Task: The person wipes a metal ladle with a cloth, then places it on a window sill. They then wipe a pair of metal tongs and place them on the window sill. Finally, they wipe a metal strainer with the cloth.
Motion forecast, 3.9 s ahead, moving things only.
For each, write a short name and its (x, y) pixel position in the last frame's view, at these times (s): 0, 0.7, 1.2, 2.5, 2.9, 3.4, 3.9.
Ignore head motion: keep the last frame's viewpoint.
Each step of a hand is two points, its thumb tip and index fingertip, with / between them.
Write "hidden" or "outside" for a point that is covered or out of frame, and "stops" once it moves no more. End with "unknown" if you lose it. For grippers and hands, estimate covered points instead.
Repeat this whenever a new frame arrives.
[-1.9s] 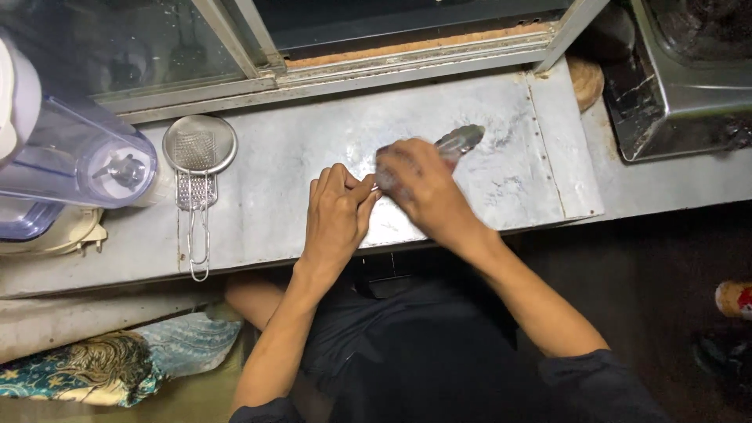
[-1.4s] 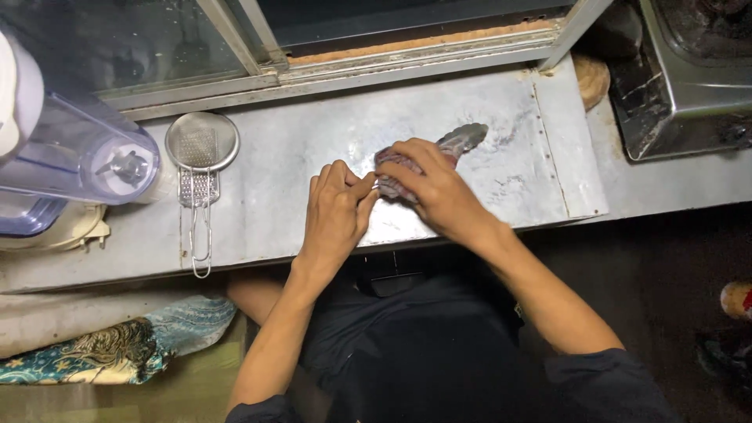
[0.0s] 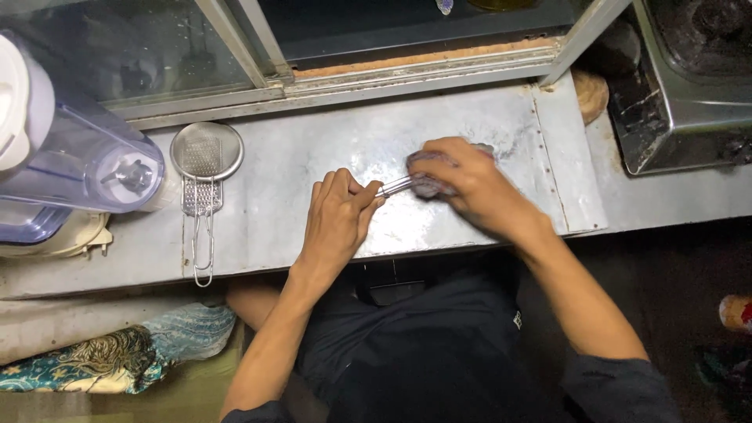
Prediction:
grey and red checked cloth: (435, 172) (435, 175) (454, 175) (417, 181) (422, 180) (446, 173) (478, 166)
right hand: (420, 191)/(413, 168) (418, 194)/(413, 173) (441, 192)/(433, 172) (403, 202)/(393, 181) (405, 202)/(398, 180) (433, 196)/(426, 169) (465, 184)/(456, 160)

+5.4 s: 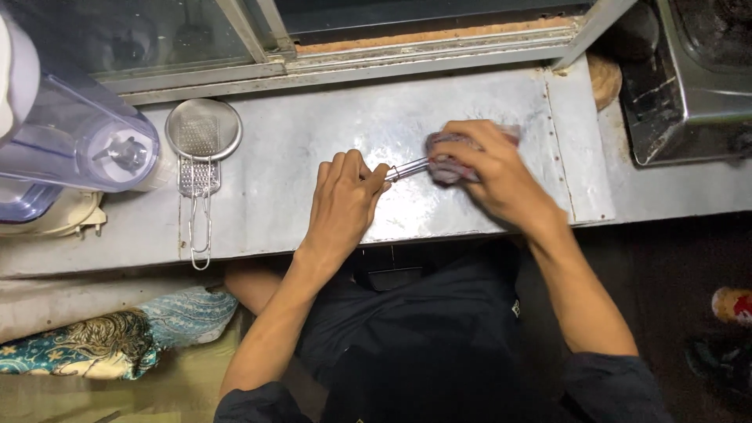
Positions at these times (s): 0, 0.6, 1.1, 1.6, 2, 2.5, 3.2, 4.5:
metal tongs: (421, 165) (424, 164) (425, 164) (405, 169) (417, 165) (421, 163) (422, 163) (413, 164)
grey and red checked cloth: (458, 157) (417, 168) (462, 159) (437, 165) (426, 167) (423, 171) (491, 153) (488, 151)
left hand: (386, 183)/(386, 174) (382, 184)/(382, 174) (383, 183)/(383, 175) (384, 184)/(382, 174) (381, 184)/(381, 176) (384, 183)/(382, 173) (382, 185)/(381, 172) (370, 184)/(373, 172)
right hand: (441, 174)/(435, 153) (395, 196)/(387, 172) (451, 179)/(440, 160) (420, 182)/(410, 162) (405, 189)/(397, 169) (407, 196)/(394, 173) (482, 165)/(471, 147) (482, 167)/(469, 145)

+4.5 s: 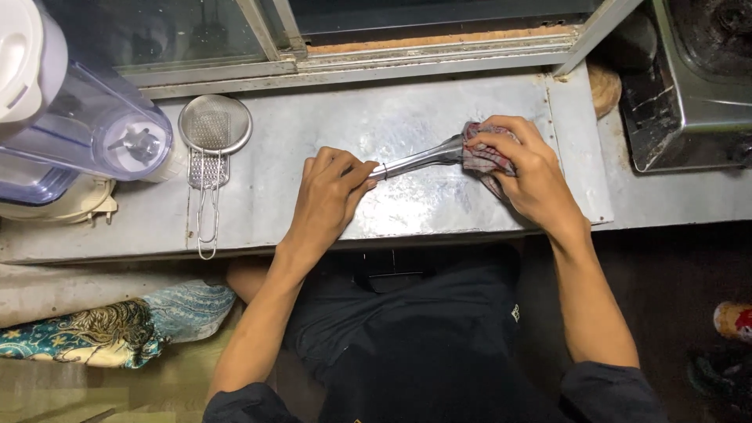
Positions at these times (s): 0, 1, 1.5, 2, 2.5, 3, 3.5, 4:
grey and red checked cloth: (489, 150) (473, 154) (462, 155) (498, 152) (476, 155) (472, 155) (442, 159) (429, 157)
right hand: (483, 166)/(470, 143) (466, 170)/(457, 150) (447, 172)/(442, 151) (490, 165)/(480, 145) (465, 167)/(457, 152) (460, 168)/(453, 150) (424, 173)/(416, 158) (407, 175)/(404, 157)

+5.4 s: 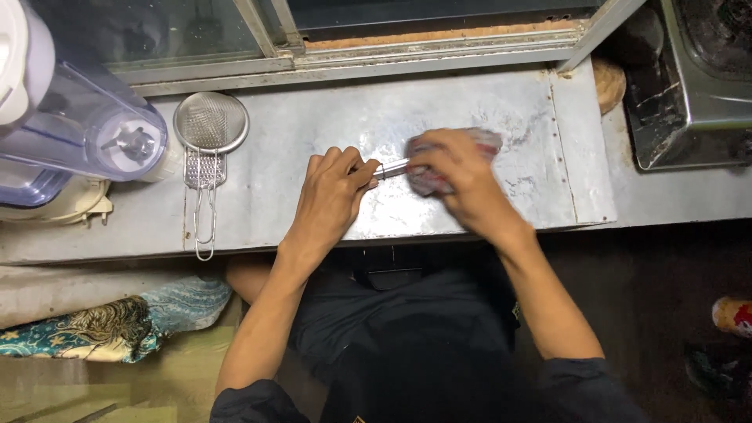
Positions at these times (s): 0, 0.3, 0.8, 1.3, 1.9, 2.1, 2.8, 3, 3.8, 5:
grey and red checked cloth: (441, 161) (461, 157) (440, 159) (436, 159) (432, 162) (447, 161) (434, 165) (473, 158) (460, 164) (470, 149)
right hand: (417, 176)/(410, 164) (445, 169)/(441, 153) (419, 175)/(415, 161) (413, 176)/(409, 160) (409, 183)/(404, 165) (430, 177)/(425, 160) (418, 186)/(413, 168) (453, 172)/(449, 152) (438, 179)/(435, 161) (457, 158)/(451, 141)

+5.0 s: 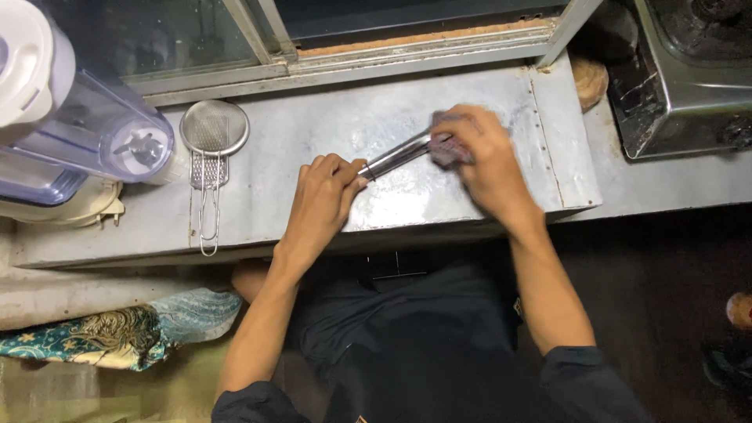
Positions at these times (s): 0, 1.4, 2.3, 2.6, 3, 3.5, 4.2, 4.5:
grey and red checked cloth: (452, 140) (486, 114) (398, 160) (426, 143) (423, 135) (424, 132) (425, 130) (434, 132)
left hand: (365, 180)/(367, 167) (360, 177)/(355, 166) (362, 172)/(361, 168) (355, 170)/(355, 161) (367, 181)/(358, 164) (367, 169)/(358, 151) stops
right hand: (441, 150)/(433, 133) (478, 110)/(478, 93) (376, 171)/(369, 162) (423, 148)/(411, 134) (417, 148)/(407, 132) (416, 141)/(406, 120) (419, 135)/(407, 116) (430, 140)/(417, 126)

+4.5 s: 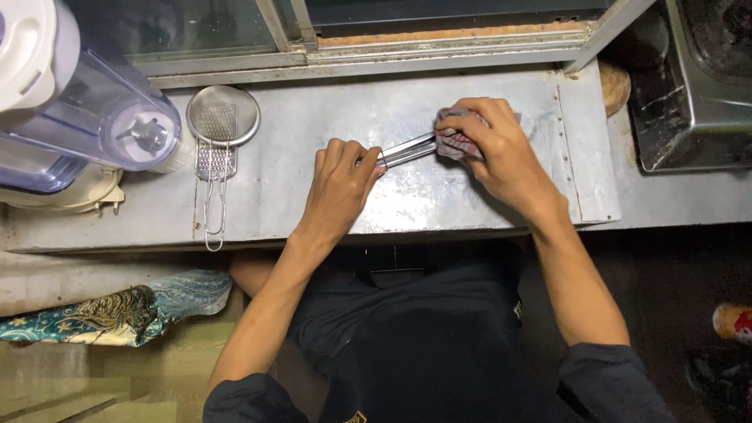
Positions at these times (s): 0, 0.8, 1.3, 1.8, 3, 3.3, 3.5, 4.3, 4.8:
metal tongs: (415, 148) (417, 146) (421, 140) (412, 129) (414, 146) (411, 139) (424, 138) (416, 134) (415, 134)
grey and red checked cloth: (461, 135) (461, 137) (482, 163) (420, 160) (419, 167) (457, 161) (411, 174) (401, 173) (401, 174)
left hand: (382, 167)/(378, 152) (387, 166)/(384, 151) (396, 166)/(393, 154) (392, 178)/(385, 160) (369, 189)/(366, 176) (370, 179)/(368, 163) (372, 181)/(370, 170) (370, 182)/(368, 162) (365, 177)/(360, 171)
right hand: (455, 143)/(443, 128) (446, 147)/(435, 138) (477, 167)/(468, 146) (402, 179)/(391, 160) (413, 178)/(397, 155) (448, 164)/(442, 143) (394, 194)/(390, 176) (394, 182)/(381, 175) (396, 184)/(384, 174)

